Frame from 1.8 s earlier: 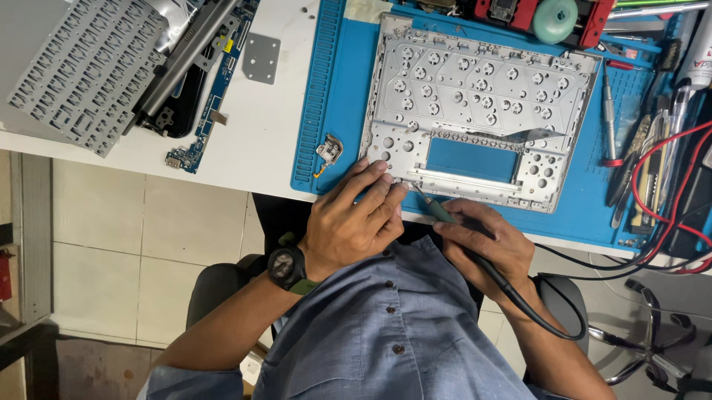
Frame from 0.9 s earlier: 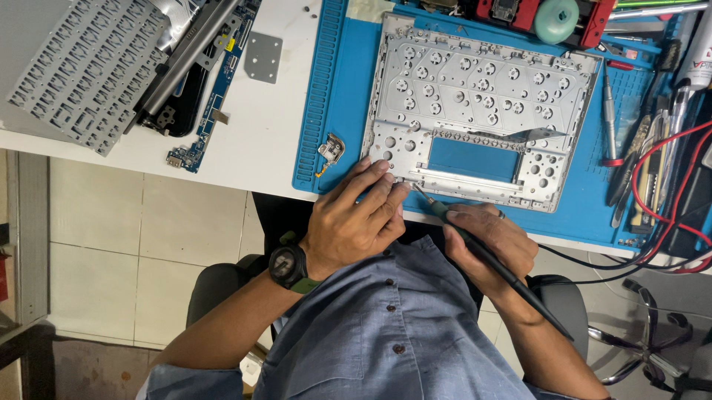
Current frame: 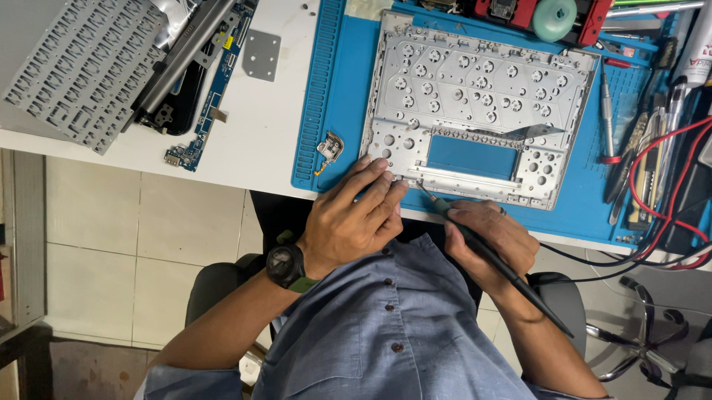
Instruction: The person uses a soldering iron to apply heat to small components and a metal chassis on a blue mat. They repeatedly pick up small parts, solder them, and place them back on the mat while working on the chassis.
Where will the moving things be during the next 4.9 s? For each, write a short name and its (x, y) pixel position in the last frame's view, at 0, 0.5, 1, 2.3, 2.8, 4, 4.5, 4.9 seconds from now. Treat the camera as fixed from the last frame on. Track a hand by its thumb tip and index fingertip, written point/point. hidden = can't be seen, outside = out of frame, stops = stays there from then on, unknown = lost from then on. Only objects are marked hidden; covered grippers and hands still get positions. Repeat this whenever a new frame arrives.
green and black soldering iron: (469, 236) (467, 237) (611, 248) (610, 242) (518, 277) (470, 269) (466, 280) (457, 274)
small metal component with orange flex cable: (330, 147) (330, 147) (330, 147) (343, 148) (382, 185) (380, 200) (377, 206) (369, 201)
left hand: (397, 200)/(406, 184) (388, 209)/(399, 191) (416, 221)/(427, 190) (339, 171)/(337, 164) (386, 201)/(378, 178) (379, 213)/(375, 210) (375, 221)/(371, 219) (366, 215)/(361, 214)
right hand: (442, 223)/(449, 216) (439, 222)/(445, 217) (613, 229)/(612, 220) (616, 239)/(619, 219) (498, 264)/(507, 251) (436, 247)/(445, 230) (431, 259)/(440, 244) (420, 253)/(430, 238)

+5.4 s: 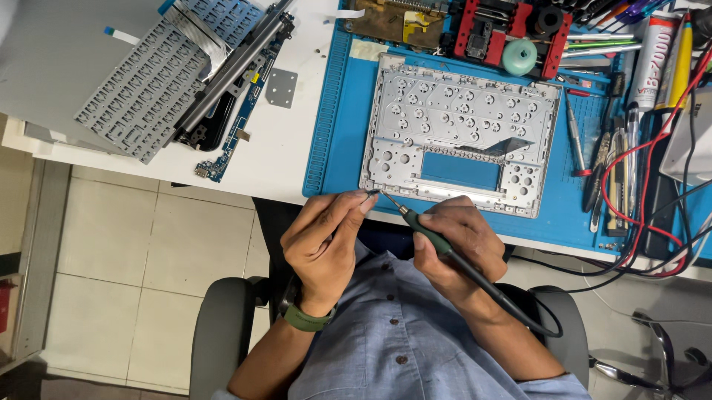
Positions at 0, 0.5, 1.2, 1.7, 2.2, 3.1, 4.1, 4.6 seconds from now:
green and black soldering iron: (443, 246) (440, 247) (436, 230) (420, 236) (424, 231) (440, 216) stops
small metal component with orange flex cable: (370, 194) (368, 197) (338, 157) (331, 143) (331, 143) hidden hidden hidden
left hand: (367, 198)/(361, 194) (365, 201)/(359, 198) (333, 154)/(334, 141) (378, 170)/(360, 119) (376, 169)/(357, 114) (375, 172)/(379, 135) stops
right hand: (414, 230)/(421, 220) (410, 235)/(417, 225) (409, 221)/(415, 208) (401, 220)/(399, 215) (404, 225)/(405, 211) (418, 206)/(416, 199) (417, 201)/(417, 195) (417, 206)/(420, 202)

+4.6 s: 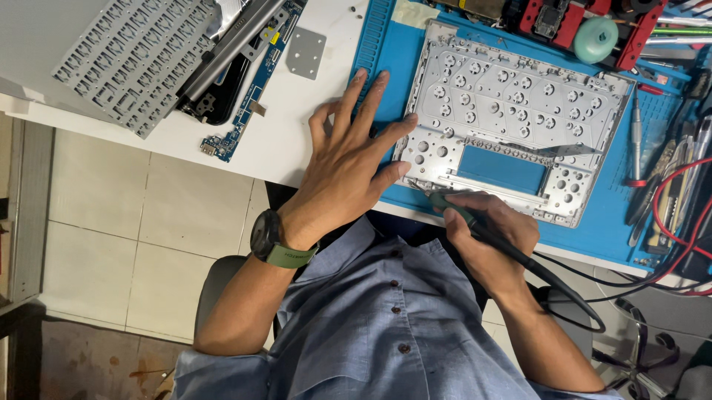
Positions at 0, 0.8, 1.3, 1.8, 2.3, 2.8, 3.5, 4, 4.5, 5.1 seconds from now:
green and black soldering iron: (474, 223) (455, 237) stops
right hand: (449, 207)/(452, 203) (434, 227)/(434, 218) (437, 228)/(429, 220) (435, 233)/(428, 220) (436, 232)/(429, 221) (438, 237)/(431, 220) (435, 231)/(431, 220) (428, 229)/(438, 215) (429, 229)/(439, 220) (432, 227)/(443, 219)

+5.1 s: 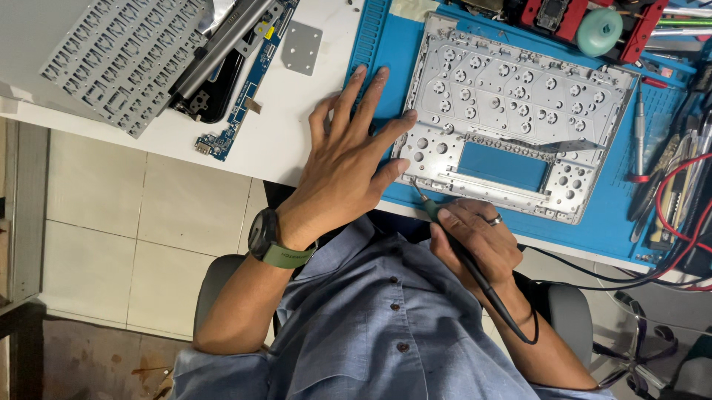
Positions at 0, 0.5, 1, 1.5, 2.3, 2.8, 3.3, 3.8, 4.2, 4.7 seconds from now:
green and black soldering iron: (453, 240) (452, 240) (453, 238) (454, 239) (453, 239) (452, 239) (450, 241) (609, 269) outside (663, 283)
left hand: (404, 158)/(416, 121) (404, 159)/(415, 120) (403, 160)/(415, 119) (404, 159)/(415, 119) (403, 160)/(413, 122) (404, 160)/(415, 120) (403, 159)/(415, 121) (420, 168)/(420, 122) stops
right hand: (432, 225)/(443, 217) (430, 226)/(440, 217) (433, 225)/(443, 216) (433, 225)/(444, 217) (433, 224)/(443, 217) (434, 231)/(433, 221) (432, 231)/(435, 226) (605, 262)/(621, 259) outside (666, 272)/(669, 252)

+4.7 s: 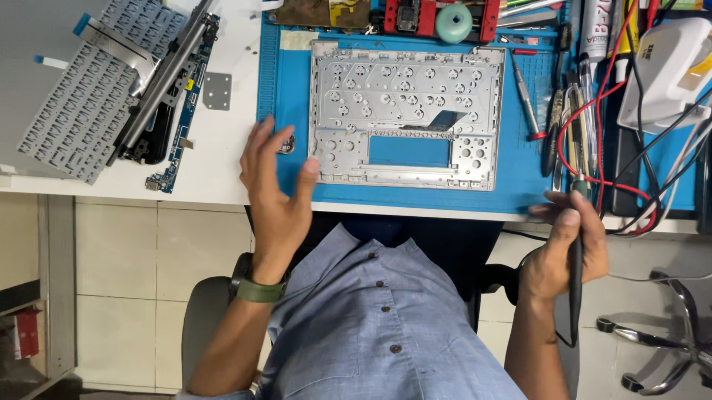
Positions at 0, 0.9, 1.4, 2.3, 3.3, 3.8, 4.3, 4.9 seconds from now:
green and black soldering iron: (576, 226) (539, 212) (479, 234) (476, 243) (513, 233) (497, 237) (488, 227) (470, 252)
small metal component with orange flex cable: (286, 144) (285, 146) hidden hidden (378, 192) (386, 191) (395, 203) (396, 206)
left hand: (311, 163)/(293, 131) (299, 148)/(294, 130) (299, 149)/(297, 132) (299, 148)/(296, 133) (371, 187)/(379, 171) (379, 192)/(373, 177) (384, 206)/(370, 197) (377, 212)/(370, 208)
right hand: (573, 214)/(575, 195) (528, 200)/(551, 180) (458, 221)/(463, 211) (455, 229)/(457, 224) (499, 217)/(510, 206) (473, 228)/(498, 207) (462, 223)/(464, 210) (441, 248)/(444, 245)

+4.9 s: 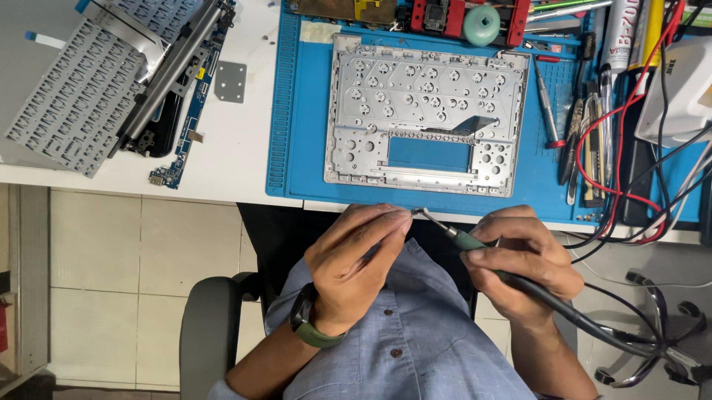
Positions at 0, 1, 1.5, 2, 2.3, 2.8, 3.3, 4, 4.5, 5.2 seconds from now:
left hand: (407, 221)/(403, 217) (406, 222)/(400, 215) (402, 222)/(395, 214) (401, 219)/(394, 213) (399, 218)/(393, 214) (400, 219)/(393, 215) (398, 219)/(391, 215) (398, 221)/(391, 218) (399, 226)/(392, 222) (393, 222)/(388, 223)
right hand: (469, 259)/(474, 256) (466, 248)/(476, 251) (461, 246)/(472, 246) (458, 244)/(469, 244) (459, 246)/(471, 245) (459, 248)/(469, 245) (459, 246)/(470, 246) (457, 249)/(469, 248) (458, 249)/(469, 247) (456, 259)/(469, 253)

